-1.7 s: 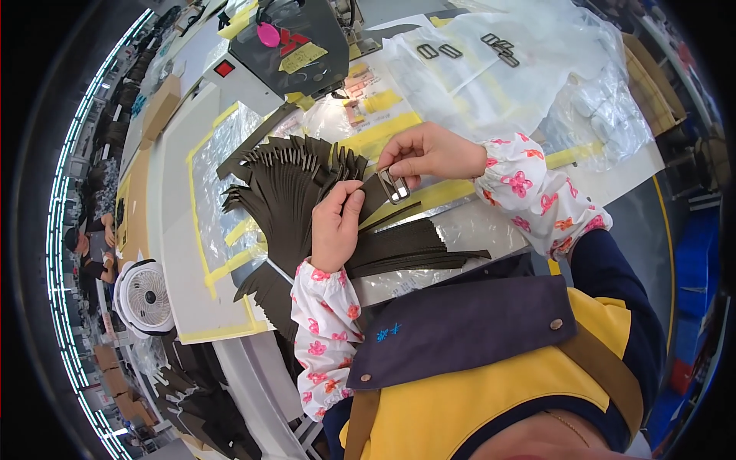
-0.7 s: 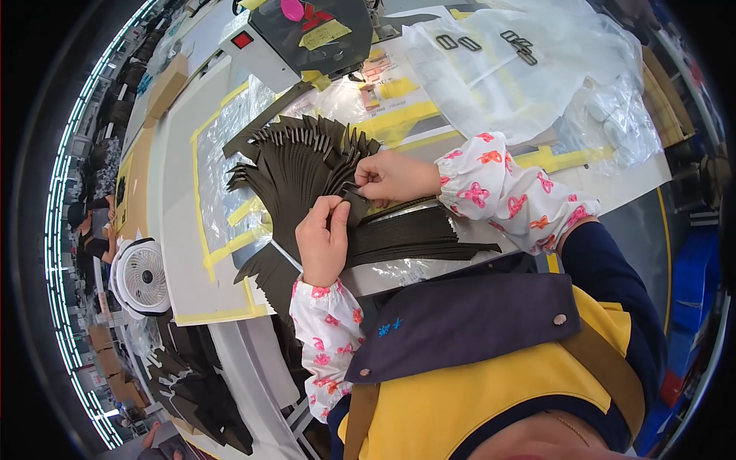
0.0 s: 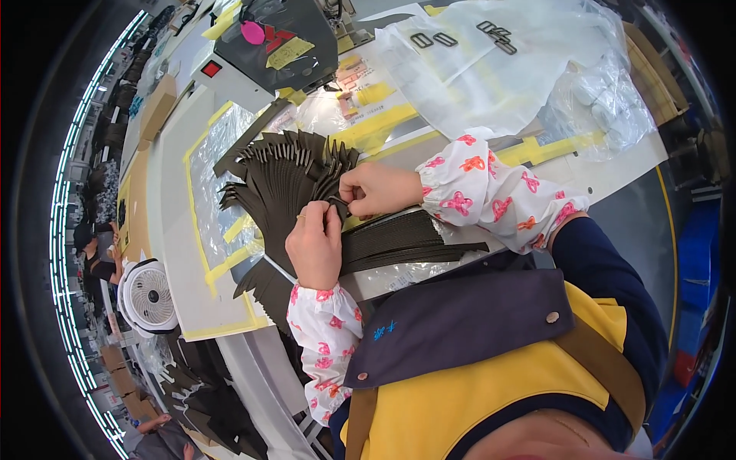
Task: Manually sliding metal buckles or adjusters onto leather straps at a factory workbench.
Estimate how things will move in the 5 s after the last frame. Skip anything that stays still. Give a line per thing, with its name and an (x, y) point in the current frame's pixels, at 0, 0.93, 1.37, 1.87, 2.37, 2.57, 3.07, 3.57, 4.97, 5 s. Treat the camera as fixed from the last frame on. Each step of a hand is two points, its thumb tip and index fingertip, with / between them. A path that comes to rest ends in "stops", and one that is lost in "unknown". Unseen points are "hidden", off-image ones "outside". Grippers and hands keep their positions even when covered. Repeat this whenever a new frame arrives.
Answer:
metal slider buckle: (335, 205) (336, 209) (342, 205) (331, 181) hidden hidden hidden hidden hidden hidden
metal slider buckle: hidden hidden hidden hidden hidden (465, 48) (373, 182) (351, 202) (349, 192) (348, 191)
left hand: (334, 208)/(328, 210) (330, 205)/(326, 206) (342, 211)/(331, 193) (340, 191)/(328, 177) (384, 207)/(377, 200) (355, 192)/(351, 187) (345, 195)/(344, 189) (340, 199)/(341, 193) (346, 205)/(338, 188) (347, 200)/(338, 184)
right hand: (355, 210)/(356, 203) (351, 217)/(354, 210) (345, 196)/(353, 195) (481, 48)/(481, 39) (498, 39)/(505, 37) (473, 52)/(478, 54) (383, 174)/(391, 181) (358, 192)/(366, 202) (379, 148)/(377, 140) (389, 122)/(387, 112)

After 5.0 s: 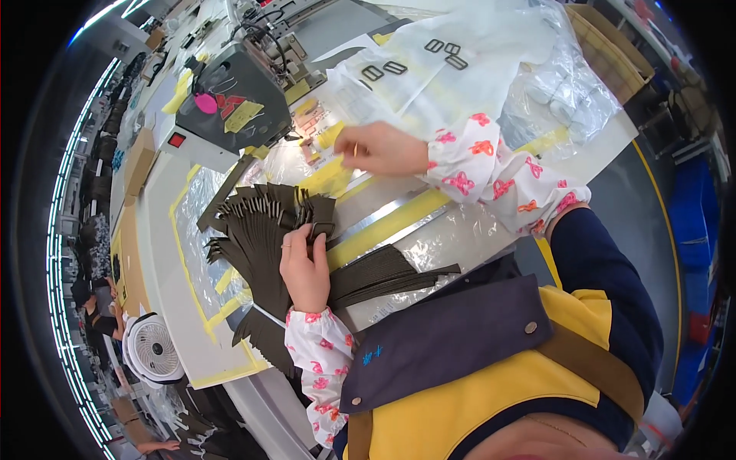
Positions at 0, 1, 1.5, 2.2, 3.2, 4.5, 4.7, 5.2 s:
tied bundle of dark olive straps: (274, 267) (273, 269) (281, 268) (271, 268) (270, 268) (255, 278) (253, 269) (262, 257)
metal slider buckle: (455, 62) (378, 167) (369, 212) (317, 238) (314, 238) hidden hidden hidden
left hand: (322, 238)/(312, 224) (323, 229)/(307, 207) (367, 247)/(365, 245) (322, 237)/(318, 229) (325, 246)/(309, 232) (309, 310)/(274, 298) (291, 313)/(262, 297) (339, 275)/(309, 247)
right hand: (352, 159)/(349, 150) (386, 157)/(381, 159) (378, 203)/(372, 203) (329, 228)/(327, 229) (326, 221)/(325, 216) (377, 273)/(340, 249) (373, 272)/(337, 252) (387, 242)/(354, 214)

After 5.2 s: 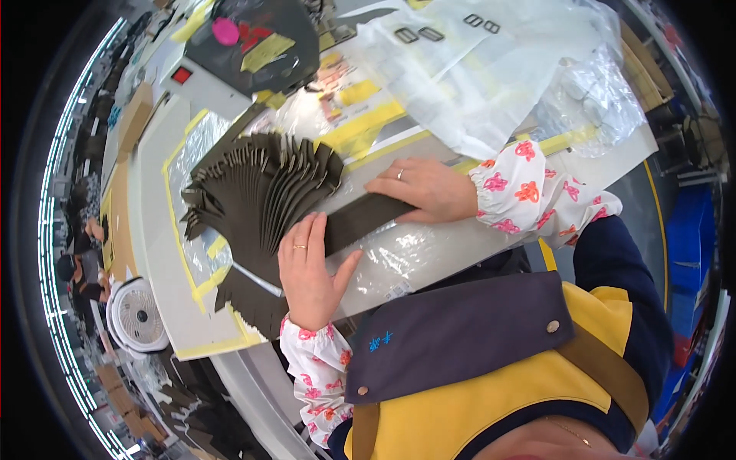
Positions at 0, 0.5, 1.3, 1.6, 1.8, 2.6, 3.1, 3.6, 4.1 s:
tied bundle of dark olive straps: (265, 228) (270, 234) (260, 242) (260, 239) (257, 243) (252, 250) (253, 242) (254, 246) (257, 238)
metal slider buckle: (430, 33) (432, 36) (397, 80) (383, 166) (370, 164) (350, 199) (322, 202) (310, 214) (325, 205)
left hand: (351, 252)/(320, 218) (351, 201)/(343, 202) (359, 212)/(355, 215) (362, 214)/(363, 212) (348, 197)/(347, 190) (333, 192)/(336, 184) (321, 214)/(315, 213) (304, 221)/(297, 221) (324, 209)/(318, 204)
right hand: (406, 218)/(373, 186) (416, 47)/(417, 42) (422, 82)/(410, 82) (398, 159)/(388, 161) (379, 162)/(366, 148) (354, 194)/(351, 197) (327, 201)/(330, 196) (328, 211)/(330, 209) (340, 173)/(339, 160)

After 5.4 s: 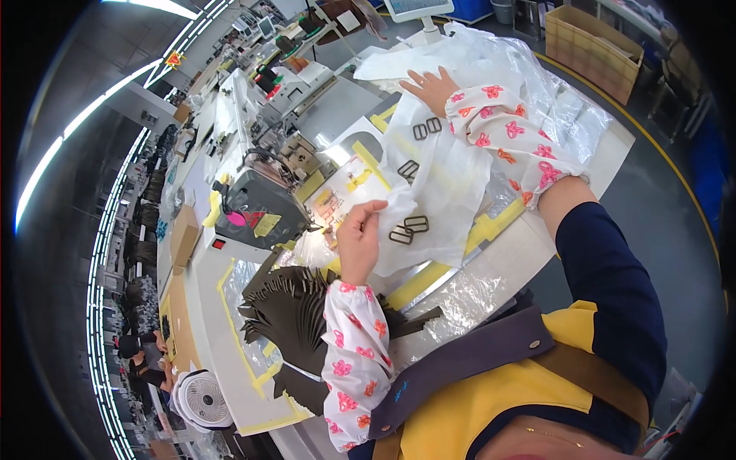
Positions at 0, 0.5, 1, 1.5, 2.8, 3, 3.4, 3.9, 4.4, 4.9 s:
white wrapping sheet: (435, 178) (442, 166) (439, 161) (451, 146) (441, 198) (435, 194) (430, 184) (420, 190) stops
metal slider buckle: hidden hidden hidden hidden hidden hidden (459, 182) (452, 170) (410, 225) (388, 276)
metal slider buckle: (420, 131) (434, 110) (411, 171) hidden (419, 188) (416, 185) (415, 179) stops
metal slider buckle: (434, 124) (450, 100) (413, 149) hidden (442, 170) stops
metal slider buckle: (400, 235) (398, 229) (403, 229) (403, 229) (406, 227) (405, 228) (406, 215) (406, 215) hidden hidden
left hand: (376, 213)/(382, 204) (343, 203)/(348, 196) (385, 188)/(368, 174) (376, 173)/(375, 171) (389, 184)/(391, 169) (364, 167)/(363, 152) (398, 211)/(399, 194) (348, 307)/(346, 299) (334, 300)/(333, 293) (358, 302)/(356, 297)
right hand: (434, 95)/(407, 81) (464, 65)/(454, 60) (424, 60)/(410, 56) (470, 28)/(458, 22) (431, 122)/(423, 116) (425, 109)/(417, 103) (427, 102)/(422, 92) (458, 176)/(457, 168) (419, 213)/(411, 212) (396, 271)/(387, 263)

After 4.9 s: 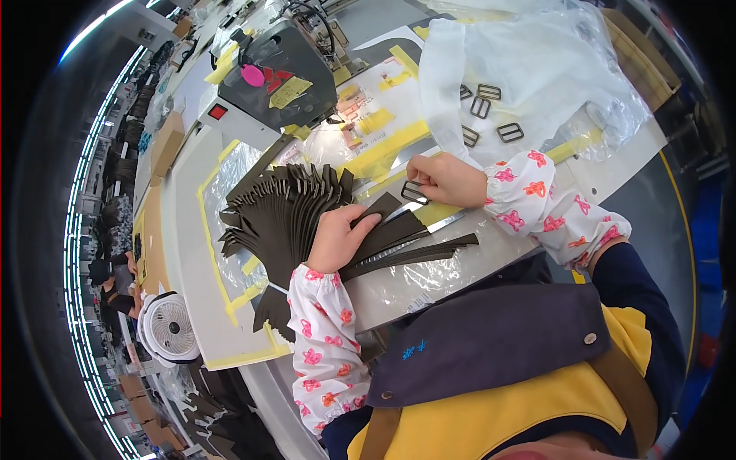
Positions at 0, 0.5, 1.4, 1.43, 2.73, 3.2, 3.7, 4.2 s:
metal slider buckle: (415, 192) (349, 210) (336, 226) (337, 225) hidden hidden hidden hidden
metal slider buckle: (481, 107) (481, 107) (481, 107) (481, 107) (453, 98) (377, 173) (373, 177) (345, 207)
left hand: (374, 218)/(369, 212) (332, 202)/(338, 195) (329, 224)/(321, 217) (328, 222)/(319, 213) (370, 218)/(368, 211) (376, 217)/(377, 214) (335, 203)/(335, 199) (342, 210)/(337, 202)
right hand: (423, 188)/(413, 178) (356, 205)/(350, 204) (346, 220)/(347, 216) (346, 219)/(346, 215) (464, 101)/(461, 95) (382, 169)/(377, 171) (376, 172)/(370, 179) (352, 200)/(350, 202)

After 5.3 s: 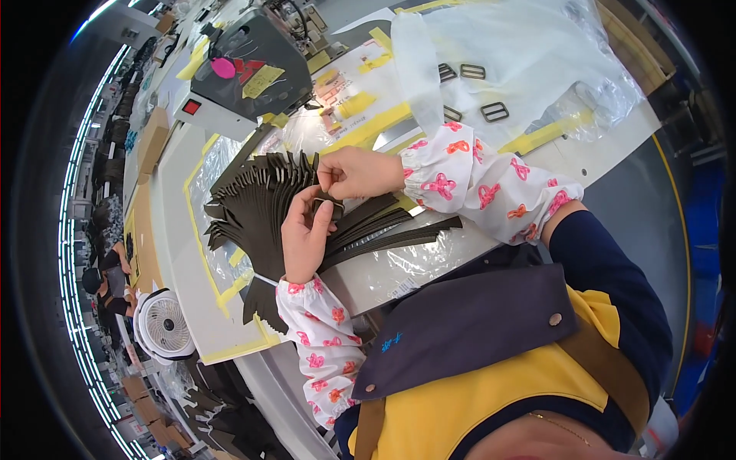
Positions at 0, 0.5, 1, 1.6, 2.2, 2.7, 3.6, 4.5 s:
metal slider buckle: (327, 204) (335, 188) hidden hidden hidden hidden hidden hidden
metal slider buckle: (495, 112) (495, 112) (496, 100) (368, 206) (366, 190) (358, 171) (300, 212) (315, 184)
left hand: (328, 202)/(323, 193) (342, 201)/(336, 191) (320, 223)/(318, 204) (295, 201)/(284, 192) (313, 200)/(302, 185) (334, 197)/(332, 194) (299, 216)/(294, 220) (326, 199)/(323, 191)
right hand: (332, 192)/(331, 186) (484, 108)/(481, 97) (494, 100)/(496, 93) (380, 209)/(377, 203) (372, 193)/(374, 191) (360, 157)/(360, 163) (316, 203)/(318, 200) (443, 93)/(441, 87)

